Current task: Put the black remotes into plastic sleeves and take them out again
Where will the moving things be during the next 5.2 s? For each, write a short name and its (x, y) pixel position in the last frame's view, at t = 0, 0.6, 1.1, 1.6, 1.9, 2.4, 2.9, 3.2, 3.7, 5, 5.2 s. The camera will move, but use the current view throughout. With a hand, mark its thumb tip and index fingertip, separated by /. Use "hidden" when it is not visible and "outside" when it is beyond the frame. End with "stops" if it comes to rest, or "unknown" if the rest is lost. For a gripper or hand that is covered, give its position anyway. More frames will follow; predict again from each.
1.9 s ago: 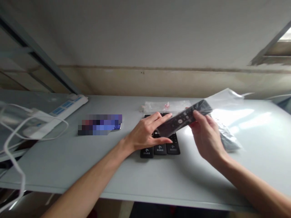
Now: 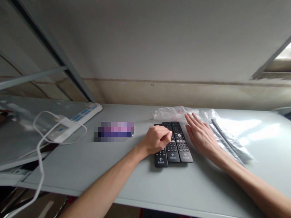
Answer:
clear plastic sleeve: (170, 114) (157, 129) (164, 133) (163, 129) (165, 126) (163, 125) (159, 124) (159, 125) (159, 125) (160, 125) (157, 123)
left hand: (171, 133)/(167, 143) (174, 129)/(171, 110) (160, 124)/(175, 111) (154, 123)/(170, 110) (153, 126)/(170, 112) (159, 127)/(169, 117) (161, 124)/(165, 120) (161, 124)/(164, 124) (160, 124)/(166, 121) (162, 123)/(162, 125) (159, 124)/(162, 122)
right hand: (188, 126)/(185, 113) (178, 138)/(168, 125) (182, 146)/(172, 136) (177, 134)/(178, 139) (182, 127)/(181, 126) (183, 128)/(187, 123) (187, 127)/(192, 126) (189, 134)/(179, 136) (192, 136)/(180, 132) (191, 134)/(178, 138) (186, 143)/(182, 129)

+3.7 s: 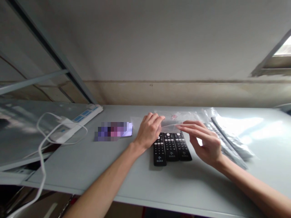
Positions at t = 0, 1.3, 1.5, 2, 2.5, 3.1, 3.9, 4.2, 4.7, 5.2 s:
black remote: (181, 144) (181, 144) (181, 144) (184, 143) (191, 137) (195, 128) (187, 121) (187, 124) (175, 135) (179, 122)
clear plastic sleeve: (158, 124) (159, 124) (156, 122) (153, 120) (153, 121) (147, 119) (152, 120) (151, 122) (154, 125) (165, 122)
left hand: (159, 123)/(164, 120) (161, 122)/(161, 124) (158, 124)/(161, 121) (155, 120)/(161, 114) (156, 121)/(163, 115) (153, 119)/(158, 117) (160, 125)/(163, 121) (160, 125)/(164, 119) (169, 131)/(172, 131) (162, 125)/(166, 119)
right hand: (190, 134)/(177, 129) (189, 132)/(176, 136) (185, 141)/(181, 127) (189, 148)/(186, 129) (197, 135)/(197, 119) (208, 114)/(211, 110) (207, 116)/(208, 113) (207, 117)/(205, 114) (181, 140)/(180, 128) (196, 121)/(200, 116)

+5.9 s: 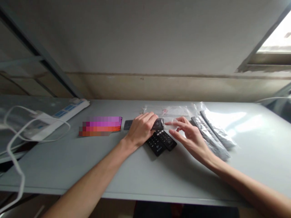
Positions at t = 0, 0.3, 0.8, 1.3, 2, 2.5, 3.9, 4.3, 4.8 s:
black remote: (145, 125) (159, 119) (166, 121) (191, 128) (199, 129) (204, 130) stops
black remote: (154, 143) (154, 143) (154, 143) (153, 141) (150, 130) (152, 134) stops
black remote: (165, 139) (165, 139) (165, 139) (165, 135) (164, 136) (164, 142) (172, 149) stops
clear plastic sleeve: (150, 125) (164, 118) (171, 118) (190, 123) (197, 125) (203, 126) stops
clear plastic sleeve: hidden hidden hidden hidden (167, 108) (167, 108) (160, 113) (149, 110) (149, 111)
left hand: (155, 124)/(157, 123) (153, 122)/(156, 117) (160, 128)/(165, 115) (161, 129)/(163, 128) (159, 125)/(160, 115) (161, 127)/(165, 127) (167, 129)/(166, 131) (163, 124)/(163, 111) (142, 113)/(156, 100)
right hand: (170, 131)/(166, 126) (187, 115)/(183, 115) (178, 119)/(175, 125) (181, 122)/(189, 103) (196, 127)/(187, 108) (185, 127)/(173, 110) (172, 119)/(171, 123) (167, 125)/(163, 125) (172, 125)/(165, 110)

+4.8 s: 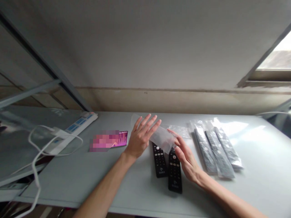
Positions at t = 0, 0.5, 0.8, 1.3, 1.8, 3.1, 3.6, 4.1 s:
clear plastic sleeve: (155, 133) (150, 134) (148, 133) (148, 136) (150, 136) (146, 135) (146, 134) (143, 134)
left hand: (147, 131)/(160, 121) (161, 139)/(169, 132) (160, 137)/(163, 138) (166, 142)/(164, 142) (153, 138)/(165, 130) (164, 147)/(162, 145) (162, 147)/(161, 146) (151, 134)/(154, 132)
right hand: (174, 148)/(168, 131) (169, 143)/(170, 131) (175, 142)/(170, 144) (170, 145)/(164, 143) (169, 147)/(166, 148) (159, 162)/(155, 153) (158, 163)/(155, 156) (168, 153)/(166, 158)

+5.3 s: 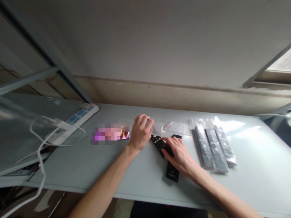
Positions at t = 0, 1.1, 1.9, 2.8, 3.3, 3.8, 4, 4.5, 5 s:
black remote: (163, 147) (184, 135) (185, 129) (183, 132) (164, 137) (156, 137) (153, 139) (152, 127) (170, 133)
clear plastic sleeve: (143, 126) (143, 123) (149, 127) (148, 130) (151, 133) (158, 138) (159, 141) (160, 124) (180, 130)
left hand: (150, 125)/(155, 122) (156, 127)/(157, 126) (160, 131)/(161, 125) (161, 133)/(163, 131) (168, 138)/(171, 135) (162, 138)/(164, 137) (169, 143)/(170, 142) (154, 132)/(158, 121) (164, 138)/(169, 125)
right hand: (164, 150)/(161, 141) (201, 125)/(195, 125) (201, 125)/(200, 126) (202, 127)/(199, 128) (177, 140)/(184, 138) (175, 145)/(177, 144) (169, 149)/(171, 154) (181, 132)/(184, 121) (188, 129)/(185, 135)

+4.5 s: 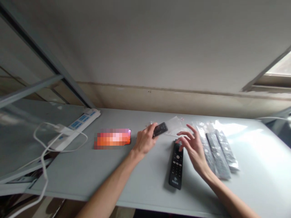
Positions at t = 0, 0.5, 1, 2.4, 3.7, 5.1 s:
black remote: (154, 132) (171, 138) (196, 152) (203, 150) stops
clear plastic sleeve: (161, 129) (182, 136) (196, 145) (202, 147) stops
clear plastic sleeve: (172, 128) (172, 128) (172, 128) (169, 135) (173, 133) (171, 146)
left hand: (155, 137)/(159, 126) (165, 144)/(170, 130) (180, 167)/(188, 159) (175, 158)/(179, 150) (176, 151)/(162, 122) (166, 145)/(172, 134)
right hand: (182, 138)/(185, 126) (189, 134)/(186, 141) (190, 133)/(191, 126) (182, 135)/(180, 139) (180, 145)/(177, 144) (172, 150)/(165, 138)

